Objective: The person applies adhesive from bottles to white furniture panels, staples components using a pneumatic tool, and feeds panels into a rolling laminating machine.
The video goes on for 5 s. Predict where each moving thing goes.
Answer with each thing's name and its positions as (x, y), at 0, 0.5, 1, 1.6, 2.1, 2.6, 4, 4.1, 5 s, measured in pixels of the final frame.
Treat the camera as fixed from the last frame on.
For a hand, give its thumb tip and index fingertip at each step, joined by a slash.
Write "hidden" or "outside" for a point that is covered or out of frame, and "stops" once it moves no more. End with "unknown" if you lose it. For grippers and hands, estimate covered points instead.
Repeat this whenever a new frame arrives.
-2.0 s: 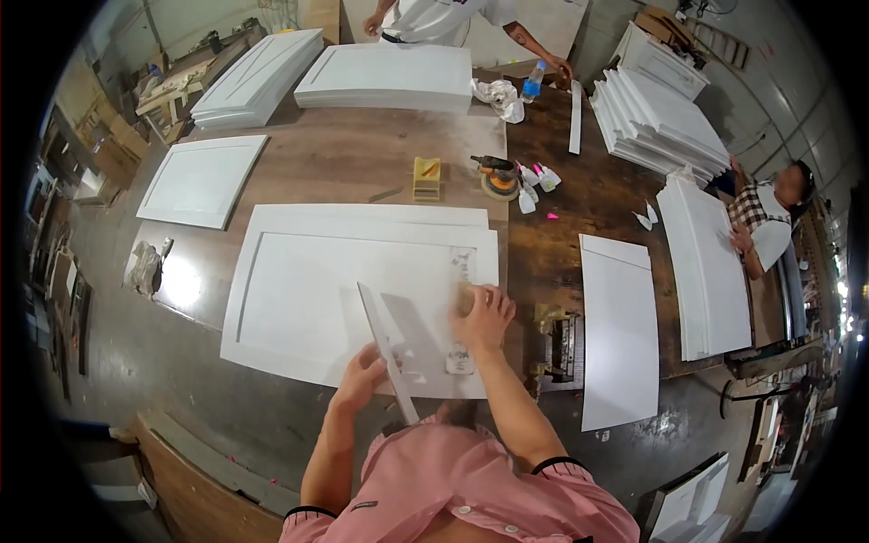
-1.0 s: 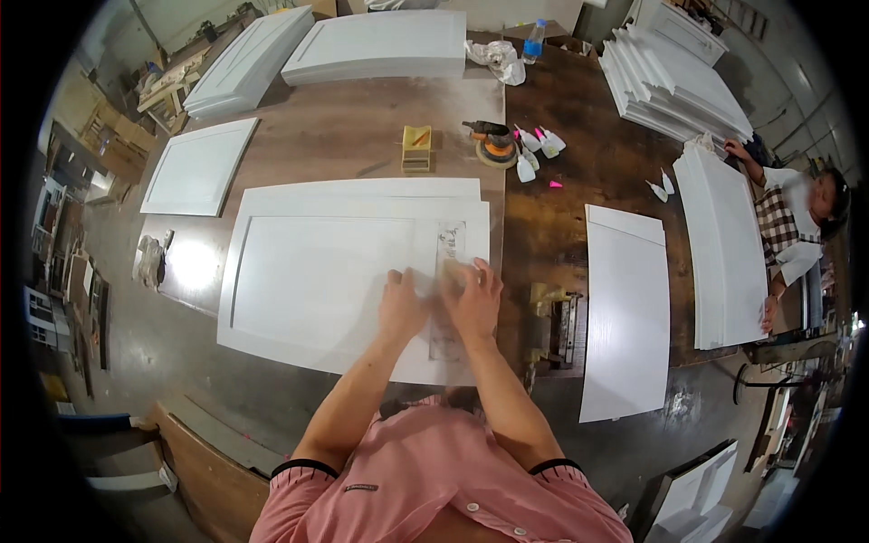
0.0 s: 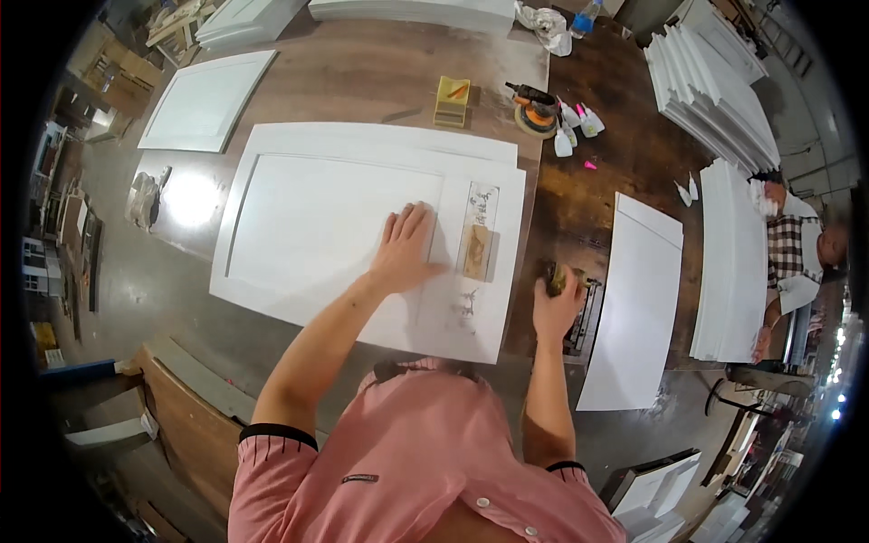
white cabinet door panel: (364, 242) (364, 242) (364, 242) (364, 242) (364, 242) (364, 242) (326, 231) (338, 184) (246, 421)
yellow pneumatic staple gun: (566, 299) (581, 271) (499, 198) (513, 281) (483, 325) (571, 299) hidden hidden hidden
right hand: (542, 280)/(565, 263) (585, 246)/(587, 221) (476, 185)/(476, 185) (498, 291)/(497, 243) (454, 340)/(455, 301) (542, 294)/(566, 268) (544, 294)/(550, 260) (562, 282)/(562, 247) (310, 297)/(320, 282)

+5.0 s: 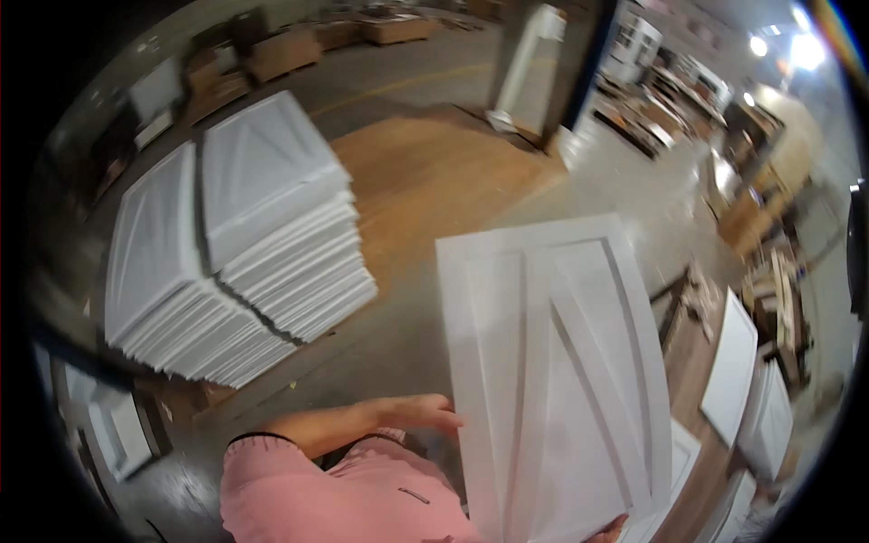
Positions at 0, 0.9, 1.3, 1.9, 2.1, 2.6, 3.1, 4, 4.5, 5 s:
white cabinet door panel: (559, 380) (238, 155) (247, 158) (249, 170) (247, 169) (258, 168) (258, 168) hidden hidden hidden
white cabinet door panel: (679, 468) (679, 468) (679, 468) (679, 468) (679, 468) (679, 468) (679, 468) outside outside (623, 523)
white trim strip: hidden (255, 199) (264, 200) (273, 225) (269, 218) hidden hidden hidden hidden hidden
left hand: (466, 422)/(466, 424) (205, 229)/(207, 223) (228, 228)/(207, 221) (223, 262)/(203, 251) (220, 254)/(205, 248) (282, 298)/(277, 278) (414, 362)/(433, 363) (584, 472)/(595, 493) (740, 446)/(771, 405) (697, 424)/(690, 410)
right hand: (625, 516)/(618, 511) (312, 164)/(312, 171) (335, 154)/(344, 151) (362, 168)/(356, 173) (354, 166)/(353, 175) (434, 275)/(433, 277) outside outside outside outside

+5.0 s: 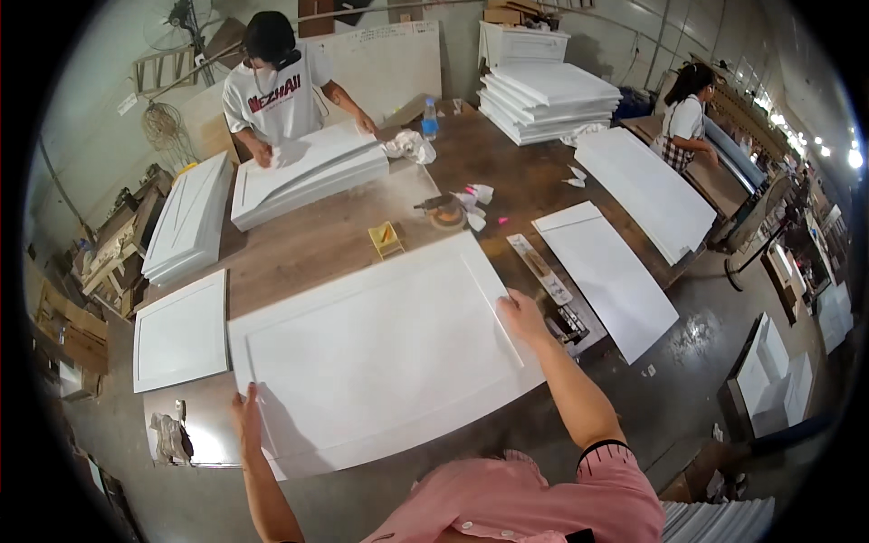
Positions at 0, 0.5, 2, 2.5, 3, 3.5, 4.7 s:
white cabinet door panel: (380, 356) (395, 376) stops
white trim strip: (565, 217) (565, 217) (566, 218) (573, 254) (498, 331) (462, 354) (464, 328)
white spacer jig with wooden handle: (539, 267) (539, 272) (484, 322) stops
left hand: (250, 384)/(246, 393) (327, 406)/(303, 392) (462, 401)/(463, 398) (463, 394)/(462, 395) (513, 351)/(489, 340) (480, 362)/(451, 361) (479, 348)/(471, 328)
right hand: (502, 298)/(502, 293) (522, 277)/(530, 262) (557, 236)/(551, 218) (561, 238)/(557, 220) (493, 306)/(485, 287) (484, 330)/(478, 304) (485, 329)/(477, 304)

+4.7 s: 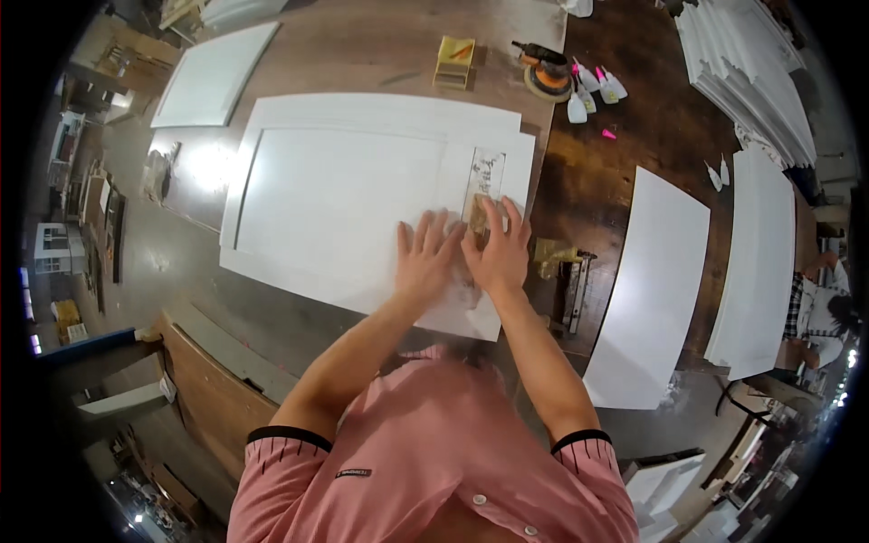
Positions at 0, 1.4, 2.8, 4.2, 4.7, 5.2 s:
white trim strip: (448, 217) (444, 209) (442, 222) (451, 222) (496, 228) (468, 241)
white spacer jig with wooden handle: (479, 217) (482, 224) (482, 224) (479, 221) (521, 230) (500, 243)
yellow pneumatic staple gun: (562, 276) (569, 245) (464, 312) (575, 289) stops
left hand: (449, 250)/(458, 222) (438, 229)/(447, 169) (417, 289)/(429, 238) (423, 276)/(424, 230) (432, 264)/(432, 227) (473, 286)/(482, 242)
right hand: (471, 235)/(486, 202) (575, 225)/(584, 192) (463, 325)/(471, 279) (470, 231)/(488, 196) (515, 238)/(537, 207) (491, 257)/(515, 215)

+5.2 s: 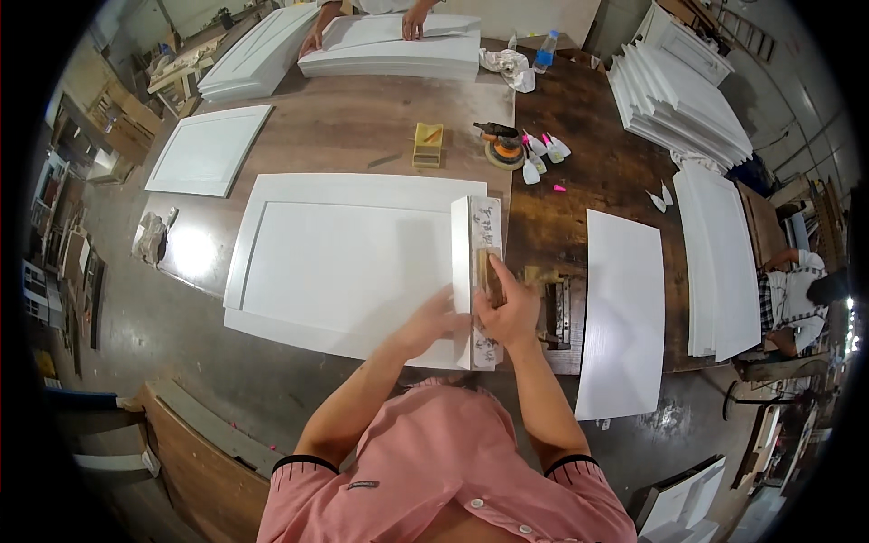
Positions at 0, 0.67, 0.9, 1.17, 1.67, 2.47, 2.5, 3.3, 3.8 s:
white trim strip: (462, 282) (452, 276) (402, 278) (400, 292) (410, 292) (400, 292) (399, 292) (403, 293) (353, 298)
white spacer jig with wooden handle: (487, 278) (485, 282) (523, 269) (523, 285) (522, 286) (533, 279) (534, 280) (530, 291) (576, 287)
left hand: (471, 317)/(472, 285) (448, 320)/(439, 275) (417, 319)/(414, 282) (389, 318)/(414, 286) (382, 335)/(425, 300) (369, 337)/(416, 298) (370, 336)/(416, 298) (372, 327)/(426, 295) (330, 333)/(369, 299)
right hand: (481, 291)/(496, 255) (480, 295)/(487, 261) (525, 281)/(533, 247) (534, 285)/(521, 267) (531, 301)/(517, 288) (501, 305)/(511, 288) (504, 305)/(513, 291) (562, 298)/(542, 290) (596, 293)/(583, 285)

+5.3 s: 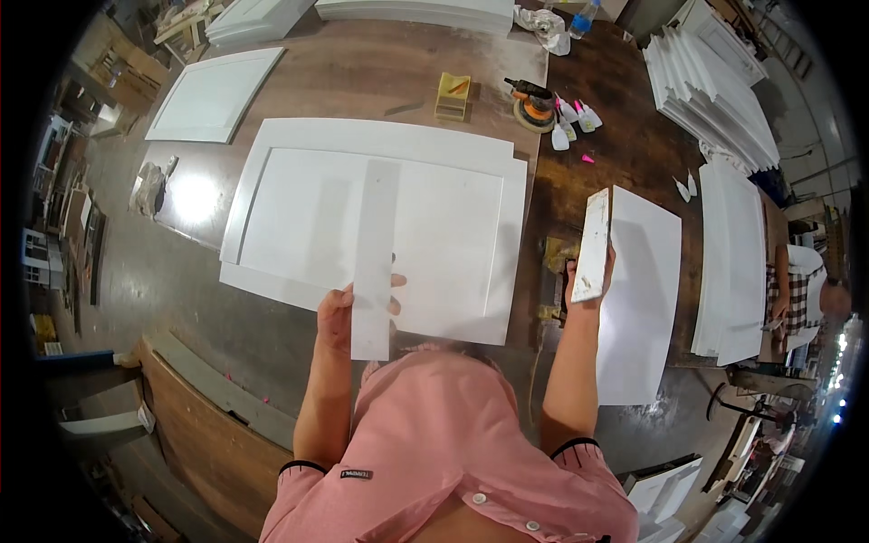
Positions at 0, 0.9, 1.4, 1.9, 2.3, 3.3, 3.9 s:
white trim strip: (375, 258) (429, 247) (463, 260) (560, 354) (506, 324) (454, 289) (572, 309)
white spacer jig with wooden handle: (593, 246) (560, 182) stops
left hand: (346, 294)/(387, 258) (427, 299)/(454, 262) (442, 308)/(462, 291) (408, 322)/(409, 313) (436, 308)/(445, 296) (433, 252)/(452, 240) (370, 319)/(378, 289)
right hand: (610, 244)/(598, 236) (477, 286)/(447, 286) (488, 301)/(447, 305) (560, 394)/(526, 381) (506, 383)/(473, 371) (492, 369)/(466, 352) (577, 361)/(535, 338)

